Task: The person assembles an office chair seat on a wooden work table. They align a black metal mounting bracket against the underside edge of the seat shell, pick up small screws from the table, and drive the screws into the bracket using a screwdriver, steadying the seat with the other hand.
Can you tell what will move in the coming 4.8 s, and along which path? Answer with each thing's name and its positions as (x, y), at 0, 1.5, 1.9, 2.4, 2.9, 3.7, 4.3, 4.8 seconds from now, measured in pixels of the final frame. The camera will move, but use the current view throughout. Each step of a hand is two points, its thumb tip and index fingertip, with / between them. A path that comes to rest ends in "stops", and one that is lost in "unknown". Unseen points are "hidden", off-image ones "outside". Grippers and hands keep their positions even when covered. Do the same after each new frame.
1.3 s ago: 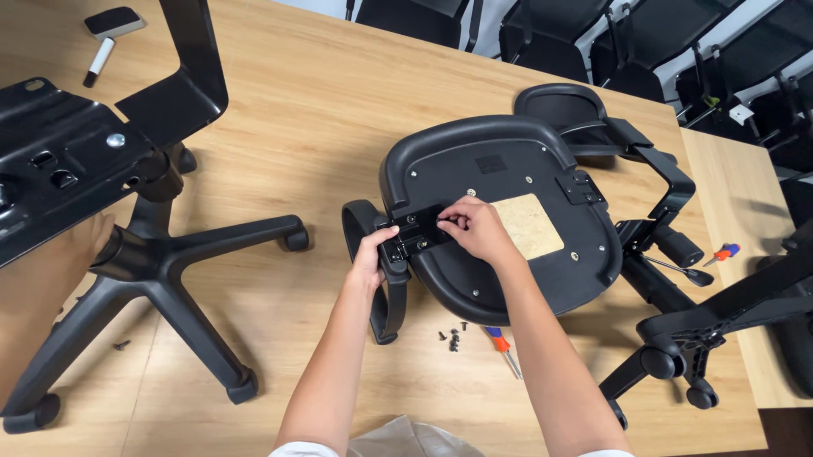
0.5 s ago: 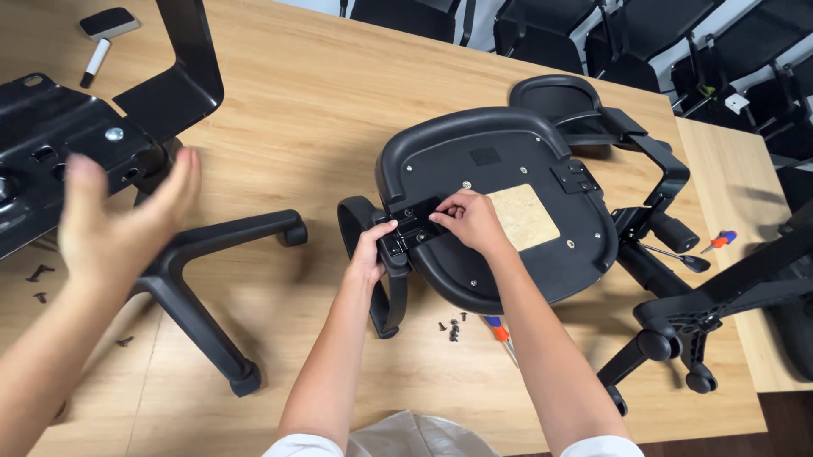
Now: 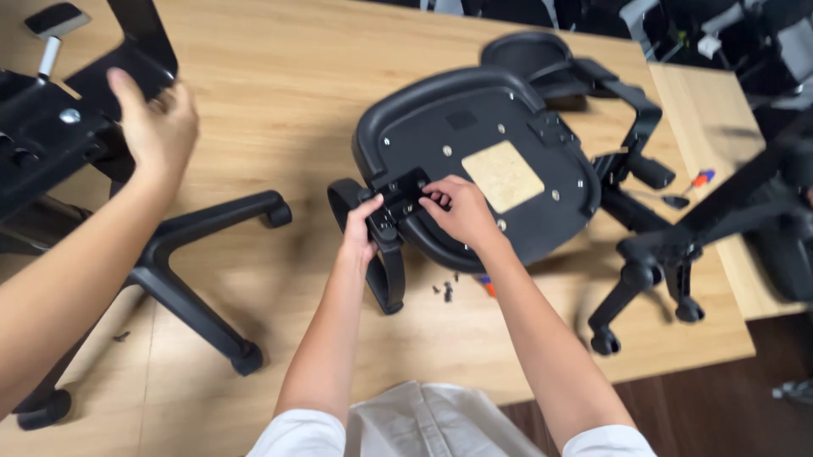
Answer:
small black screw: hidden (429, 298) (411, 272) (389, 177) (379, 187) stops
right hand: (424, 202)/(425, 191) (430, 303)/(425, 299) (416, 282)/(409, 275) (396, 180)/(389, 172) (385, 190)/(378, 180) (382, 193)/(396, 183) (388, 194)/(383, 185) (384, 195)/(381, 186)

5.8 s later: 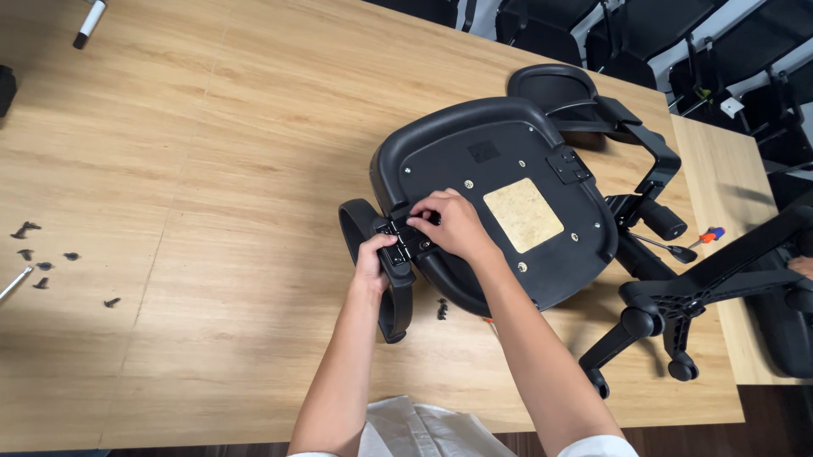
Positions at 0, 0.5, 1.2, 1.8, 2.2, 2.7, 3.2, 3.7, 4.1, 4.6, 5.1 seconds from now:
right hand: (413, 224)/(413, 214) (405, 226)/(402, 205) (400, 226)/(407, 210) (404, 220)/(411, 212) (402, 218)/(414, 213) (405, 222)/(404, 210) (432, 225)/(435, 218) (476, 323)/(474, 325) (477, 315)/(477, 301) (474, 299)/(472, 284) (464, 310)/(462, 301)

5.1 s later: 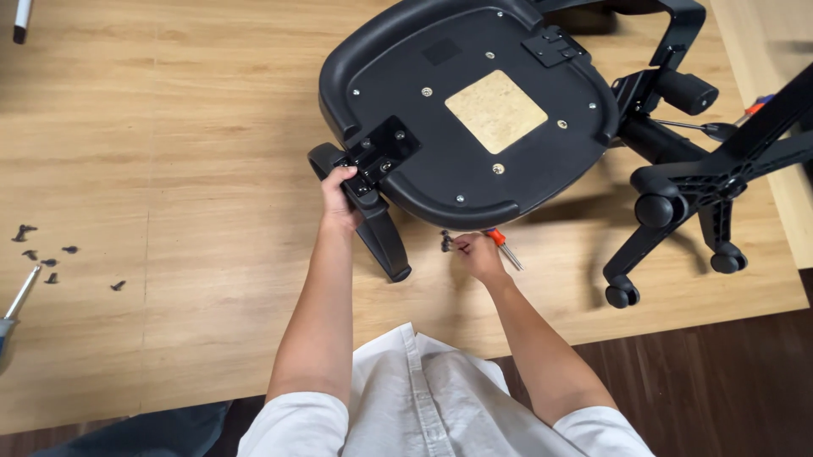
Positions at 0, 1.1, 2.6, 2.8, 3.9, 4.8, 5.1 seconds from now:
small black screw: (456, 244) (455, 246) (467, 256) (461, 248) (449, 255) hidden hidden
right hand: (457, 250)/(454, 241) (462, 245)/(452, 241) (468, 258)/(466, 252) (466, 253)/(464, 247) (446, 263)/(447, 246) (444, 264)/(448, 246) (464, 238)/(464, 230)

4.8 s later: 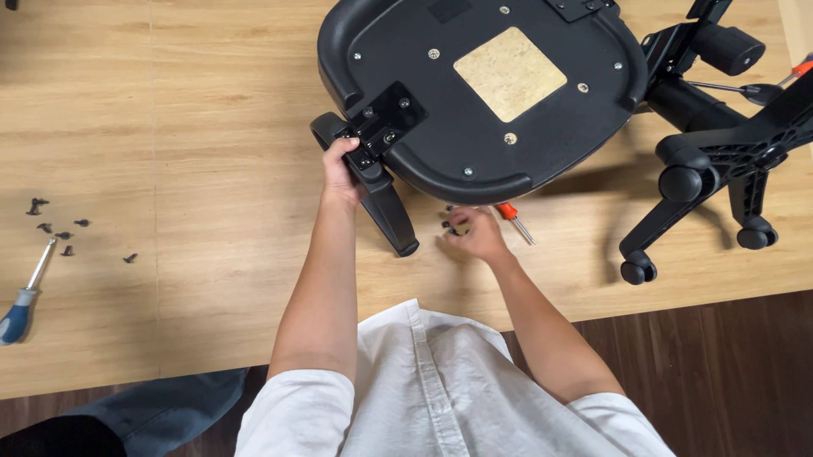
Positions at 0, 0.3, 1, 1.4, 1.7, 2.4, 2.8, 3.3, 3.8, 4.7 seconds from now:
black armrest with metal bracket: (365, 163) (364, 164) (372, 169) (372, 169) (379, 169) (377, 167) (378, 166) (378, 168) (380, 169) (383, 175)
small black screw: hidden hidden hidden (454, 210) (445, 216) (436, 212) (431, 218) (429, 226) (406, 218) (396, 140)
left hand: (354, 141)/(368, 131) (355, 142)/(369, 132) (362, 146)/(372, 139) (362, 146)/(375, 136) (367, 146)/(378, 138) (366, 145)/(375, 139) (366, 143)/(376, 137) (367, 144)/(377, 139) (367, 147)/(378, 139) (376, 153)/(379, 150)
right hand: (448, 236)/(453, 216) (470, 208)/(469, 200) (458, 205)/(458, 196) (463, 203)/(456, 200) (446, 211)/(441, 214) (440, 214)/(436, 208) (434, 220)/(423, 218) (433, 234)/(429, 223) (406, 227)/(408, 212) (398, 146)/(394, 128)

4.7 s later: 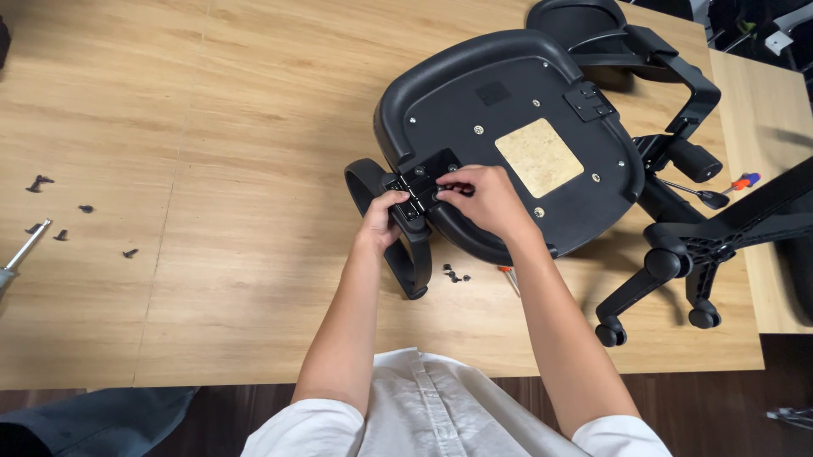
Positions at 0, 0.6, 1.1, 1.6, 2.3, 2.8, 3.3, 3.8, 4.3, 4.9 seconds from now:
orange and blue screwdriver: (506, 270) (506, 270) (506, 270) (506, 270) (506, 270) (506, 270) (506, 270) (506, 270) (500, 279) (491, 291)
black armrest with metal bracket: (406, 215) (406, 215) (407, 215) (407, 215) (408, 212) (410, 210) (403, 213) (396, 223) (398, 225) (396, 231)
small black screw: (438, 190) (431, 193) (432, 195) (431, 194) (432, 190) (435, 190) (444, 226) stops
right hand: (441, 196)/(439, 180) (425, 205)/(439, 187) (430, 201)/(442, 192) (428, 203)/(437, 185) (428, 198)/(441, 185) (435, 196)/(438, 186) (492, 210)/(504, 215) (555, 272)/(556, 281) (506, 264)/(513, 262) (510, 299)/(484, 279)

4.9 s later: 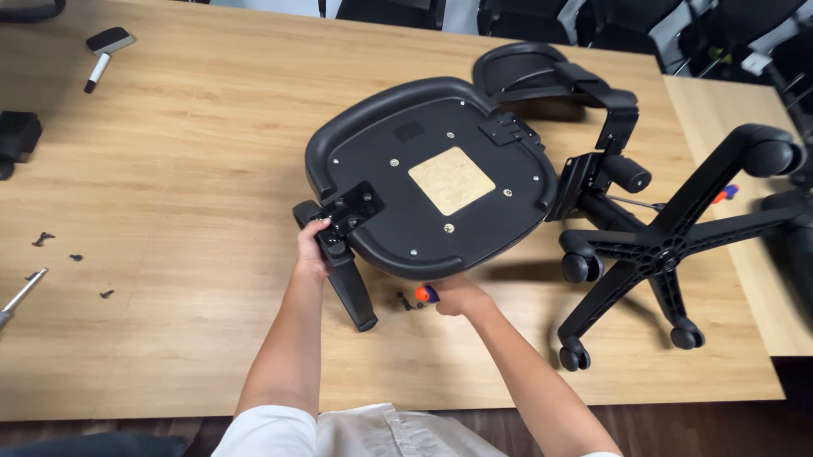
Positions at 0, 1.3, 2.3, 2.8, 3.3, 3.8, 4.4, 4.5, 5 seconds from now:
orange and blue screwdriver: (428, 294) (339, 185) (346, 180) (341, 180) (355, 175) (358, 179) (368, 177) stops
black armrest with metal bracket: (332, 244) (338, 252) (340, 252) (339, 255) stops
small black screw: (367, 197) (365, 208) (373, 208) (373, 210) (379, 216) (382, 216) stops
left hand: (325, 220)/(336, 218) (332, 228)/(340, 229) (333, 229)/(341, 229) stops
right hand: (445, 301)/(421, 284) (341, 186)/(337, 137) (349, 177)/(342, 131) (333, 185)/(332, 134) (347, 181)/(355, 129) (349, 184)/(352, 154) (360, 184)/(365, 161) (355, 185)/(361, 162) (357, 188)/(365, 167)

